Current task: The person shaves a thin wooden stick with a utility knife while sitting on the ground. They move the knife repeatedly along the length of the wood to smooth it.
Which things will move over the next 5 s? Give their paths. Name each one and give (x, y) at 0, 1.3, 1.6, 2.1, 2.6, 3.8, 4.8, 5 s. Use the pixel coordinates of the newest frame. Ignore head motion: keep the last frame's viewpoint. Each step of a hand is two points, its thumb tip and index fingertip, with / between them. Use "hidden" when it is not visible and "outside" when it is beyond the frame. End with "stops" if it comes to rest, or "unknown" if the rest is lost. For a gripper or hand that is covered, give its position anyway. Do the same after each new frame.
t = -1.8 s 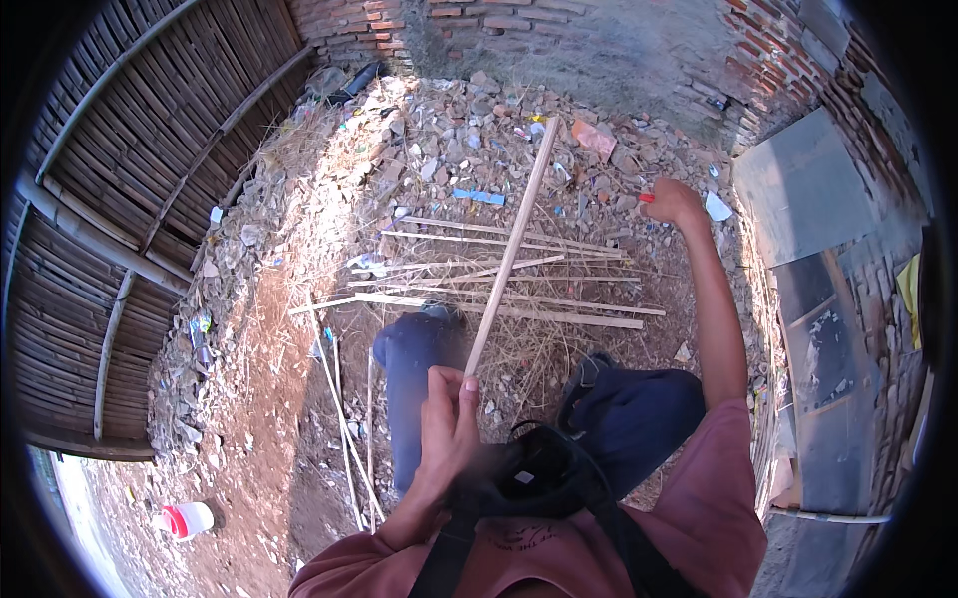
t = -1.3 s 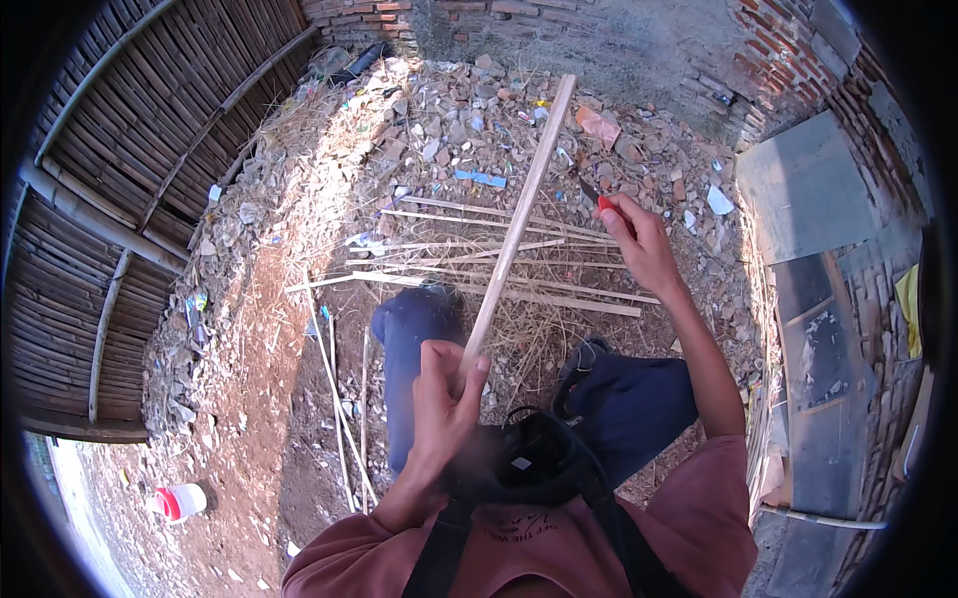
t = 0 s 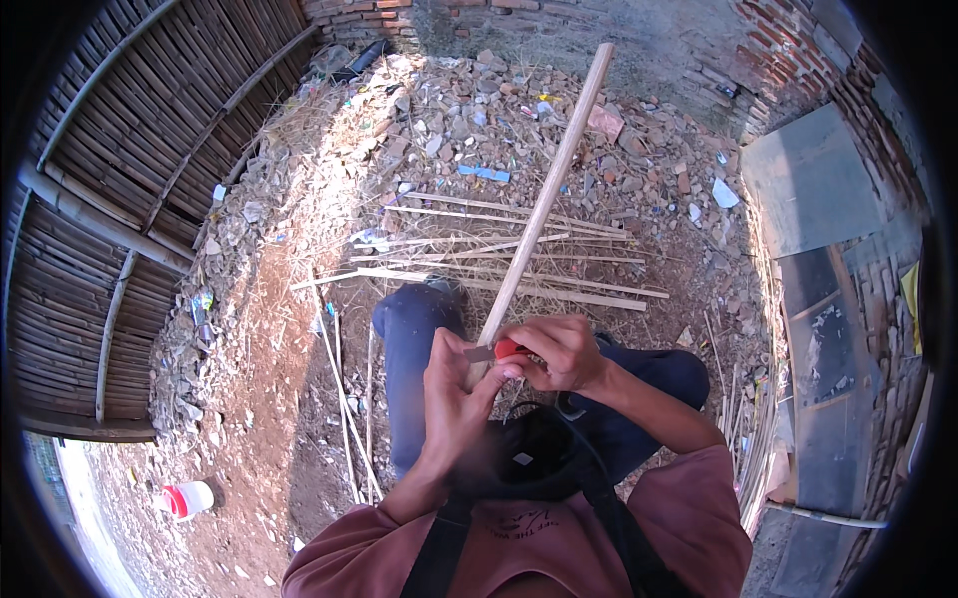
thin wooden stick: (539, 215) (544, 224) (545, 223) (547, 232) (524, 227) (494, 237) (545, 234) (526, 222)
red utility knife: (506, 348) (519, 350) (516, 345) (563, 268) (586, 151) (579, 230) (554, 285) (537, 314)
left hand: (515, 360)/(471, 354) (511, 370)/(473, 361) (504, 367)/(469, 361) (511, 374)/(470, 376) (498, 373)/(458, 375) (453, 349)/(454, 339) (501, 362)/(486, 348) (501, 368)/(473, 341)
right hand: (497, 367)/(503, 337) (511, 364)/(519, 336) (504, 359)/(516, 334) (549, 284)/(563, 263) (578, 162)/(579, 148) (550, 239)/(531, 223) (516, 319)/(502, 285) (527, 350)/(518, 309)

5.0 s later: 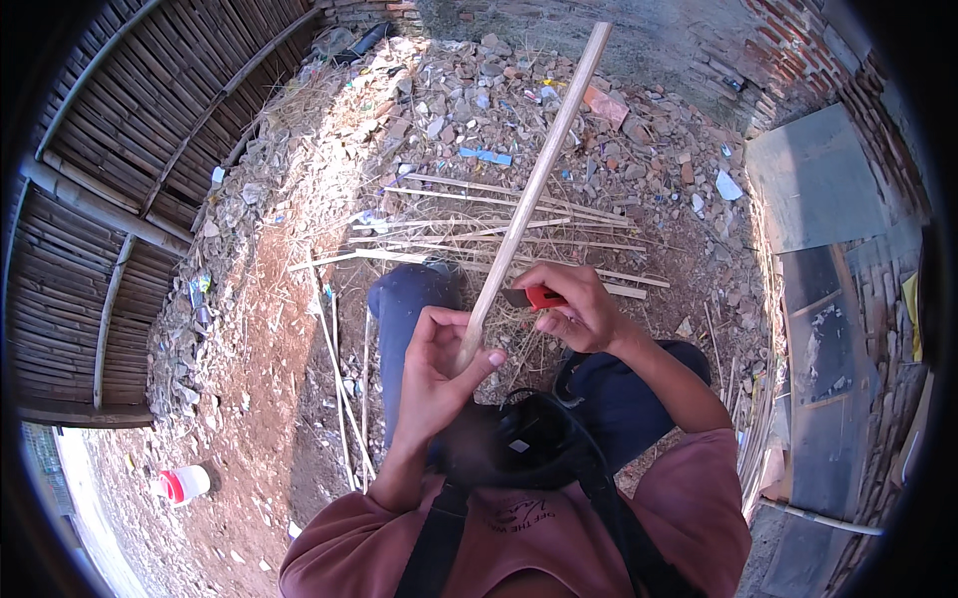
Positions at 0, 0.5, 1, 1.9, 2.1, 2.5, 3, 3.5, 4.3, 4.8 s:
thin wooden stick: (528, 202) (526, 194) (530, 192) (515, 183) (521, 183) (516, 184) (512, 184) (513, 183) (516, 185) (527, 184)
red utility knife: (537, 296) (501, 334) (502, 332) (496, 331) (498, 329) (497, 328) (495, 328) (498, 318) (513, 311) (494, 330)
left hand: (499, 350)/(471, 322) (501, 355)/(462, 326) (500, 350)/(459, 331) (491, 347)/(450, 327) (494, 345)/(453, 331) (493, 340)/(453, 327) (492, 339)/(454, 331) (489, 332)/(451, 332) (498, 334)/(457, 322) (498, 347)/(461, 327)
right hand: (526, 332)/(518, 290) (500, 351)/(490, 321) (499, 349)/(490, 320) (496, 346)/(488, 318) (494, 344)/(490, 314) (495, 339)/(490, 309) (493, 342)/(490, 313) (494, 331)/(489, 299) (508, 321)/(509, 283) (489, 345)/(490, 311)

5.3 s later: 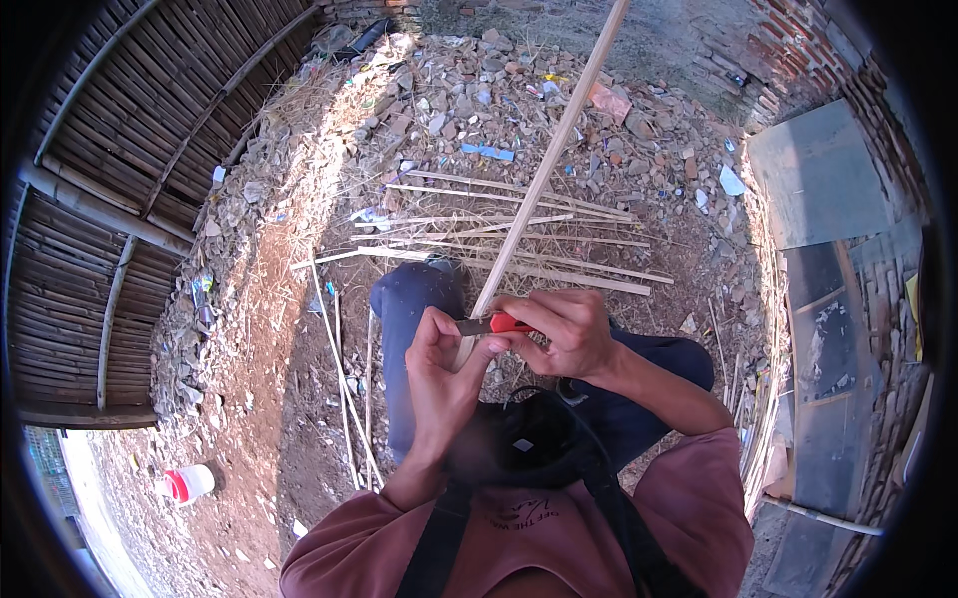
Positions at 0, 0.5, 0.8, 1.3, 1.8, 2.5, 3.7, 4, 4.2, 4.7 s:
thin wooden stick: (540, 179) (539, 192) (535, 188) (537, 180) (532, 182) (532, 189) (552, 198) stops
red utility knife: (501, 323) (548, 267) (505, 321) (505, 319) (527, 282) (578, 187) (622, 194) (524, 331) (510, 338) (507, 340)
left hand: (498, 335)/(457, 338) (502, 336)/(468, 334) (499, 340)/(460, 331) (498, 334)/(459, 337) (503, 330)/(457, 335) (506, 332)/(460, 336) (501, 335)/(479, 334) (503, 345)/(480, 330) (514, 354)/(480, 328) (512, 357)/(472, 325)
right hand: (499, 336)/(499, 304) (527, 282)/(538, 253) (501, 334)/(501, 305) (505, 329)/(500, 300) (514, 295)/(522, 262) (559, 203)/(572, 179) (615, 204)/(616, 200) (518, 348)/(522, 319) (507, 355)/(507, 326) (507, 357)/(503, 330)

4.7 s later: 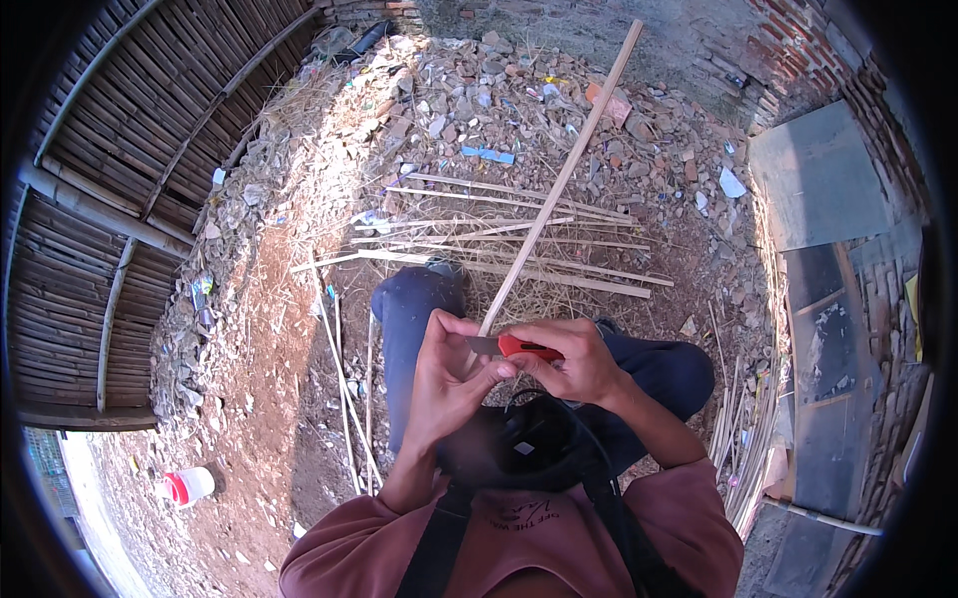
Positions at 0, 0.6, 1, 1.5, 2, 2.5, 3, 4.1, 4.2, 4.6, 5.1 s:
thin wooden stick: (552, 199) (548, 201) (539, 205) (539, 208) (530, 202) (529, 198) (546, 205) (571, 219) (570, 215) (578, 224) (529, 212)
red utility knife: (509, 345) (508, 343) (507, 340) (505, 341) (508, 335) (509, 329) (667, 206) (606, 228) (607, 217) (687, 82) (642, 198)
left hand: (514, 362)/(473, 330) (512, 355)/(467, 338) (505, 348)/(464, 340) (501, 348)/(465, 342) (496, 344)/(463, 341) (498, 337)/(462, 342) (512, 349)/(471, 348) (517, 366)/(480, 359) (517, 367)/(481, 361) (516, 364)/(483, 361) (490, 355)/(470, 338)
right hand: (509, 362)/(504, 335) (508, 360)/(505, 334) (506, 357)/(504, 330) (503, 357)/(504, 329) (505, 350)/(507, 320) (506, 343)/(511, 311) (648, 210)/(662, 183) (593, 241)/(605, 214) (599, 231)/(610, 203) (681, 85)/(680, 82) (628, 208)/(637, 211)

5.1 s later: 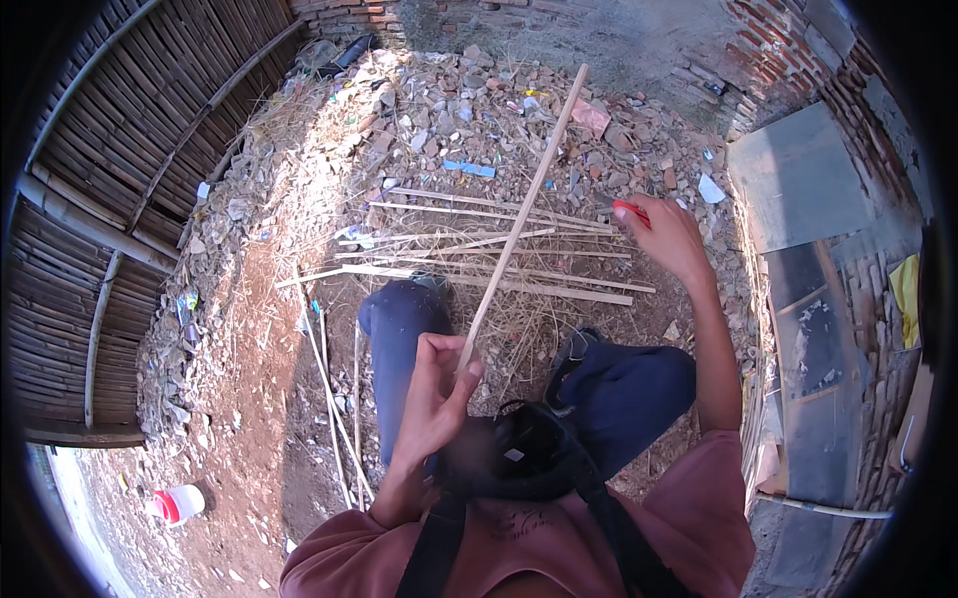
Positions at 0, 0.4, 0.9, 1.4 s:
red utility knife: (629, 208) (517, 353) (503, 356) (500, 351)
left hand: (482, 364)/(462, 347) (513, 384)/(475, 348) (496, 370)/(460, 360) (493, 363)/(462, 358)
right hand: (616, 218)/(624, 220) (520, 363)/(520, 340) (503, 371)/(501, 348) (502, 365)/(502, 338)

